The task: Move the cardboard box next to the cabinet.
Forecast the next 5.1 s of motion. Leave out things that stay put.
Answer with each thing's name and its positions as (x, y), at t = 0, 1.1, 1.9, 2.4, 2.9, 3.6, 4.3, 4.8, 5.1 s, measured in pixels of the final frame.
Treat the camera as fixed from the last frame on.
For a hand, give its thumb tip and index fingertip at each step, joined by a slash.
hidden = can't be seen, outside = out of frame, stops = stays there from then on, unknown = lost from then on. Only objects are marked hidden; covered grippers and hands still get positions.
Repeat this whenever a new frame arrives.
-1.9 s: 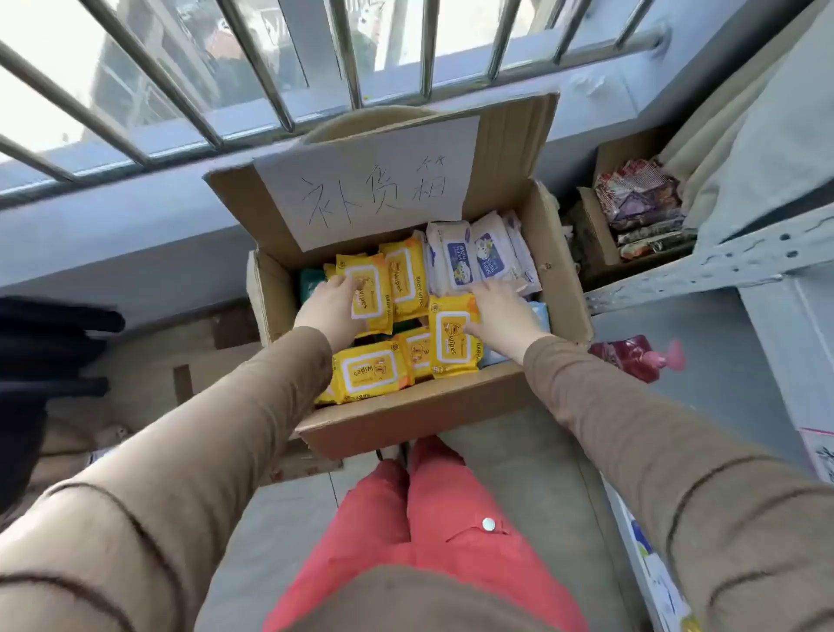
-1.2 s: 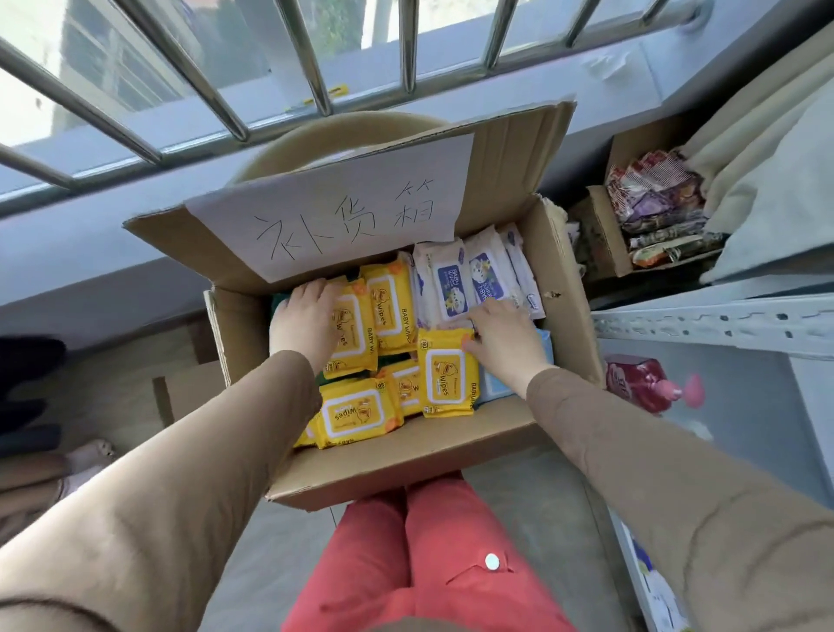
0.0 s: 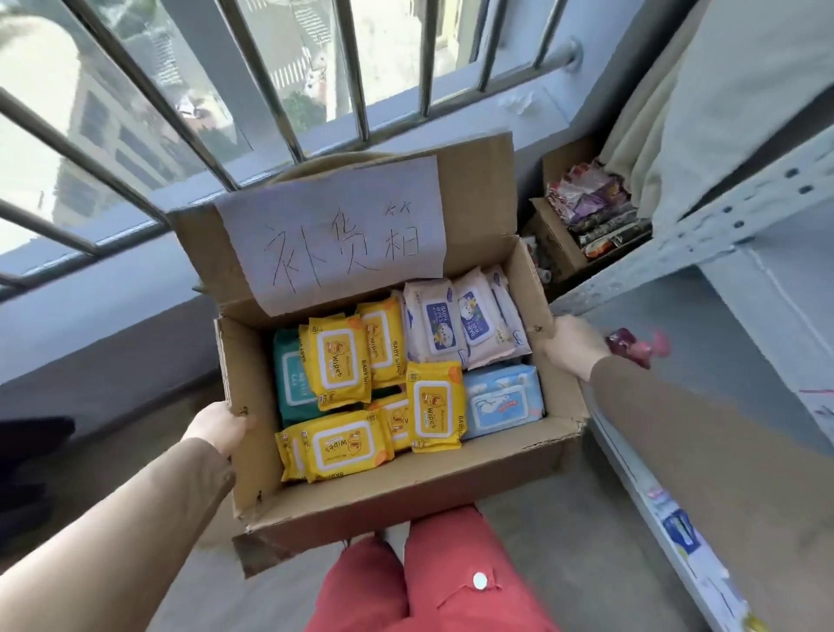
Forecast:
cardboard box with paper label: (391, 371) outside outside outside outside outside outside outside outside
left hand: (251, 412)/(242, 426) outside outside outside outside outside outside outside outside
right hand: (544, 341)/(549, 346) outside outside outside outside outside outside outside outside

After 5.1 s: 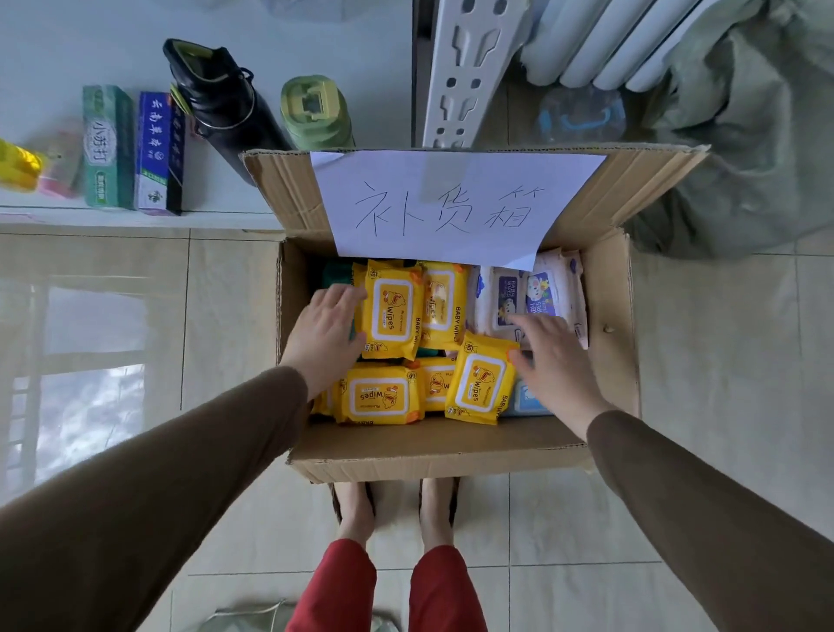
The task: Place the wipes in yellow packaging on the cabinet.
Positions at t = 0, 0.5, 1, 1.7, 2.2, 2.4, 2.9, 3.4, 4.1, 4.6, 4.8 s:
yellow wipes pack: (391, 310) (389, 319) (301, 335) hidden hidden hidden hidden hidden hidden hidden hidden
yellow wipes pack: (481, 379) (480, 381) (450, 367) hidden hidden hidden hidden hidden hidden hidden hidden
left hand: (361, 329)/(361, 290) (389, 328)/(408, 257) (306, 338)/(293, 311) unknown
right hand: (513, 351)/(512, 317) (471, 383)/(490, 335) (442, 366)/(470, 314) unknown

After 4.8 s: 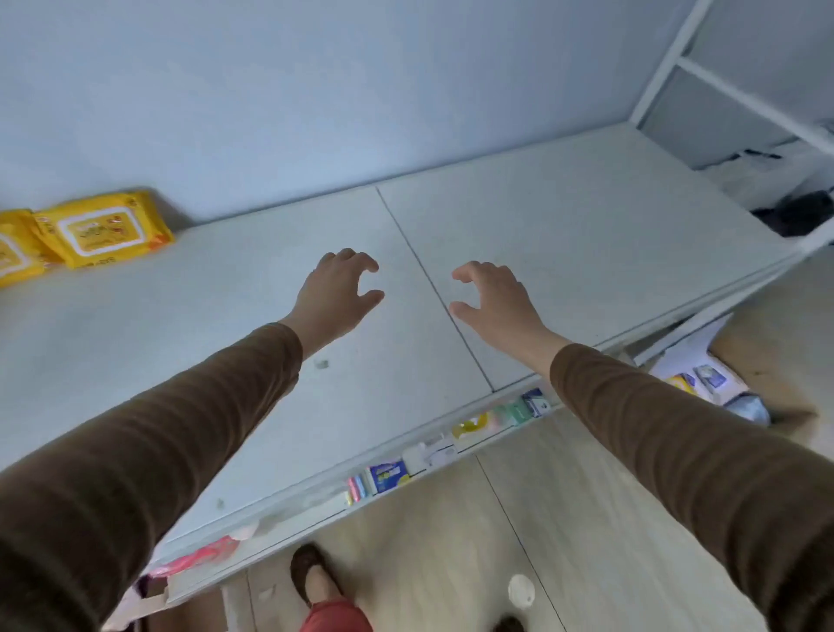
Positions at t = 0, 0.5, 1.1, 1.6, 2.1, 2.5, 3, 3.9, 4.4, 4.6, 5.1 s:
yellow wipes pack: (653, 416) (653, 416) (653, 416) (653, 416) (658, 423) (660, 428) (705, 407) (404, 454) (103, 352) (30, 317) outside
yellow wipes pack: (712, 439) (712, 439) (712, 439) (712, 439) (697, 441) (696, 445) (762, 403) (517, 357) (246, 268) (178, 254) (119, 247)
left hand: (380, 292)/(375, 270) (700, 350)/(696, 329) (735, 390)/(727, 377) (662, 412)/(664, 401) (653, 420)/(656, 398) (657, 430)/(648, 417) (710, 418)/(695, 412) (410, 468)/(379, 467) (100, 367)/(71, 357) (31, 331)/outside outside
right hand: (455, 304)/(458, 278) (753, 368)/(744, 351) (802, 409)/(794, 402) (731, 433)/(731, 428) (701, 442)/(715, 425) (690, 444)/(706, 428) (765, 406)/(762, 394) (539, 364)/(530, 341) (255, 272)/(254, 253) (185, 258)/(186, 239) (117, 250)/(135, 232)

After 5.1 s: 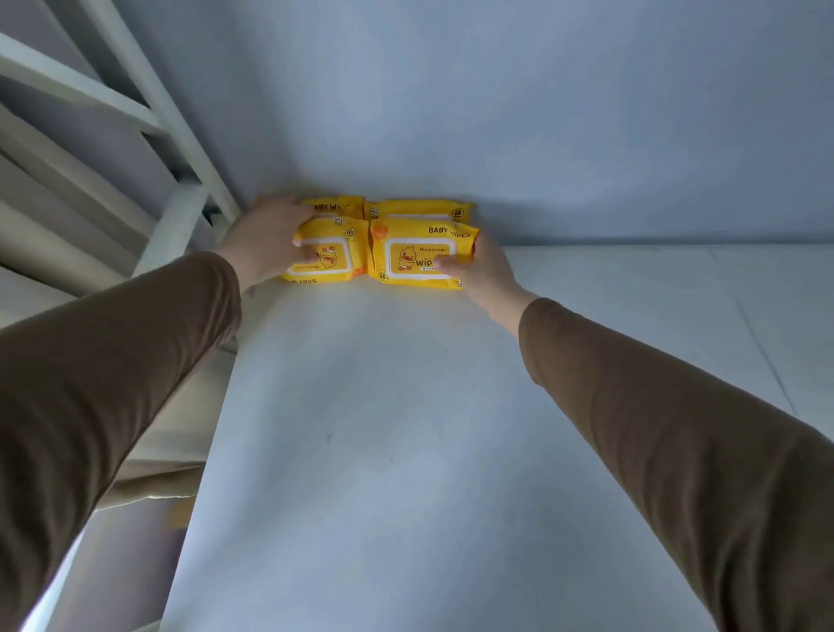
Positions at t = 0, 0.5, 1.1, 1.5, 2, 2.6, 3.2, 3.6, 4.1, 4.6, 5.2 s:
yellow wipes pack: (319, 251) (316, 249) hidden hidden hidden hidden hidden hidden hidden (312, 235) (312, 235)
yellow wipes pack: outside outside outside outside outside outside outside outside outside outside (435, 433)
yellow wipes pack: outside outside outside outside outside outside outside outside outside outside (562, 342)
left hand: (317, 260)/(313, 227) (343, 261)/(337, 210) outside outside outside outside outside outside outside outside (426, 447)/(404, 433)
right hand: (430, 261)/(445, 242) (453, 266)/(495, 241) outside outside outside outside outside outside outside outside (582, 361)/(582, 338)

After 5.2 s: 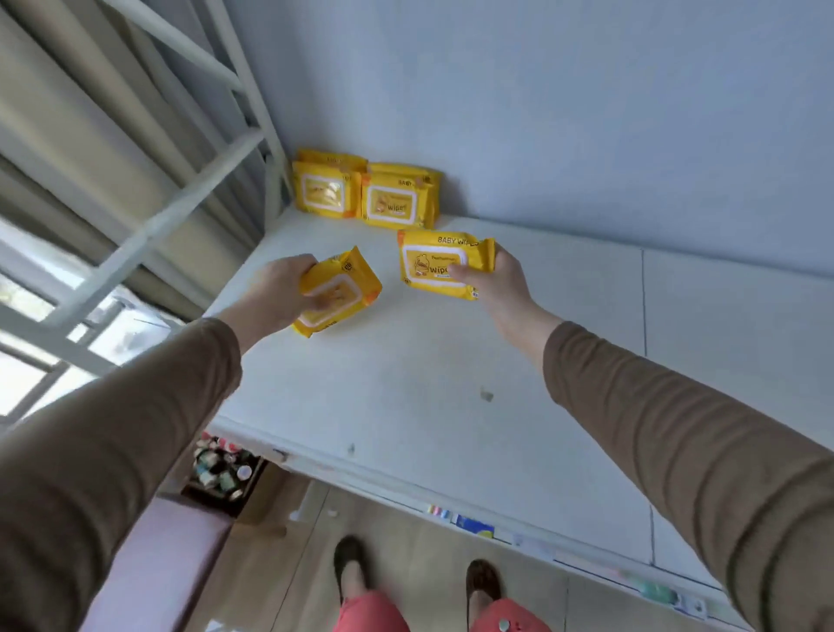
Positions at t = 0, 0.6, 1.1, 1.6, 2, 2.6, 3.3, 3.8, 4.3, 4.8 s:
yellow wipes pack: (335, 292) (322, 207) (316, 199) hidden hidden hidden hidden hidden hidden (321, 194)
yellow wipes pack: (446, 263) (391, 217) (394, 210) stops
left hand: (331, 304)/(318, 289) (320, 209)/(323, 186) (333, 214)/(336, 174) (574, 415)/(593, 384) outside outside outside outside outside outside
right hand: (448, 272)/(461, 264) (389, 224)/(411, 209) (407, 236)/(446, 229) (647, 501)/(675, 477) outside outside outside outside outside outside

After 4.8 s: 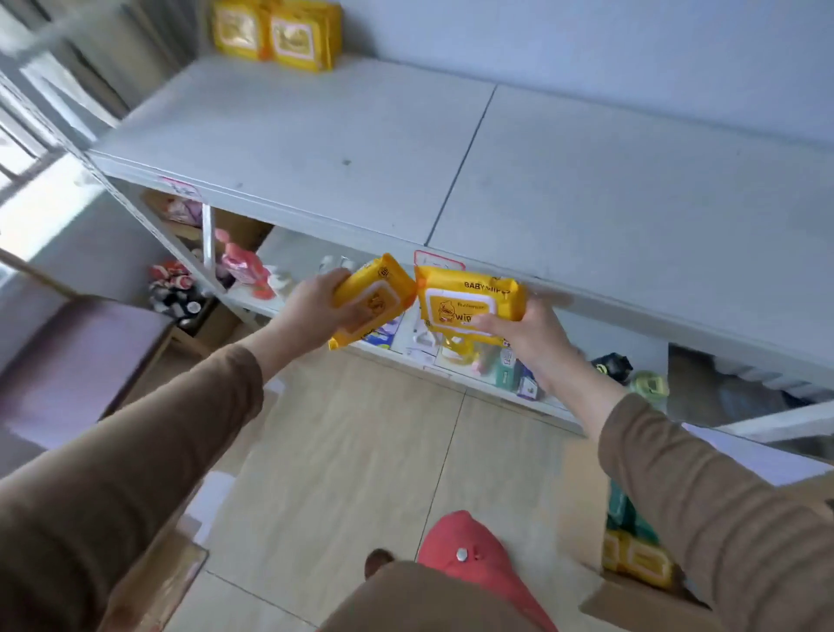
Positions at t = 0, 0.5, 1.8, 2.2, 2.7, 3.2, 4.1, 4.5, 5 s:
yellow wipes pack: (371, 301) (240, 106) outside (204, 14) hidden hidden hidden hidden hidden
yellow wipes pack: (469, 305) (343, 120) (295, 52) (295, 52) hidden hidden hidden hidden hidden
yellow wipes pack: (612, 550) (612, 550) (612, 550) (612, 550) (612, 550) (612, 550) (612, 550) (607, 547) (638, 562)
yellow wipes pack: (648, 562) (648, 562) (648, 562) (648, 562) (648, 562) (648, 562) (648, 562) (643, 561) (689, 577)
left hand: (369, 313)/(351, 301) (251, 127)/(237, 120) (250, 48)/(253, 10) (358, 140)/(374, 118) (513, 363)/(538, 349) (642, 467)/(657, 460) (607, 549)/(604, 539) (598, 540)/(598, 526) (632, 566)/(626, 550)
right hand: (471, 321)/(481, 298) (342, 128)/(352, 120) (312, 76)/(345, 71) (404, 176)/(427, 165) (572, 437)/(595, 426) (718, 558)/(738, 555) (659, 571)/(665, 574) (647, 555)/(678, 561) (682, 566)/(687, 566)

